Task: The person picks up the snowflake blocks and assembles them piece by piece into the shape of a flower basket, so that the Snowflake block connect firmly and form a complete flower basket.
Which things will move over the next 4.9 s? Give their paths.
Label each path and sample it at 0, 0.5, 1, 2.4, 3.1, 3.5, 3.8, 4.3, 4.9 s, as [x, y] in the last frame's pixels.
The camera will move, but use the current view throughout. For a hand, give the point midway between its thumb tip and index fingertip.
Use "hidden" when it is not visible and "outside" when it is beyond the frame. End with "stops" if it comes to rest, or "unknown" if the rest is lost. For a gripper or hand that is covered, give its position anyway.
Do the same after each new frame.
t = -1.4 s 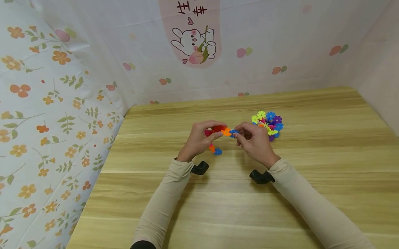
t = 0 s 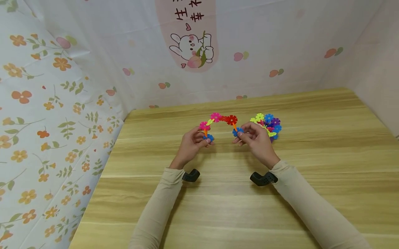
snowflake block arch handle: [221, 120] [223, 120] [221, 127] [223, 130] [223, 130] [223, 130] [223, 130] [223, 130] [225, 124]
multicolored snowflake block basket body: [266, 127] [266, 127] [266, 127] [266, 127] [264, 145] [235, 159] [225, 159] stops
left hand: [212, 135] [214, 137] [213, 139] [253, 120] [254, 139] [225, 153] [214, 154] [202, 142] [209, 138]
right hand: [241, 133] [238, 139] [233, 140] [282, 116] [278, 139] [249, 154] [238, 155] [246, 141] [246, 139]

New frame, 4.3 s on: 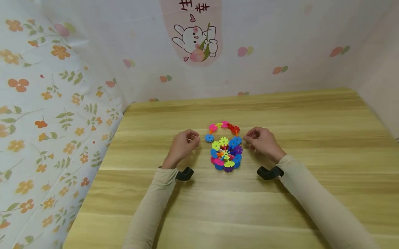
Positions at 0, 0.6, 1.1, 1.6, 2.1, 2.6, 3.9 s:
snowflake block arch handle: [223, 127] [227, 120] [227, 130] [225, 133] [224, 138] stops
left hand: [203, 139] [210, 135] [209, 147] [207, 149] [207, 149] [207, 149] [204, 147]
right hand: [248, 139] [247, 137] [250, 145] [248, 145] [247, 148] [245, 147] [236, 153]

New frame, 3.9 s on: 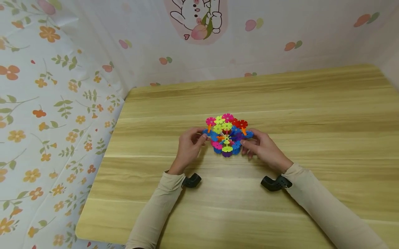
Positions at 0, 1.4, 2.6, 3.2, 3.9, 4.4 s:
right hand: [243, 139] [256, 132] [250, 129] stops

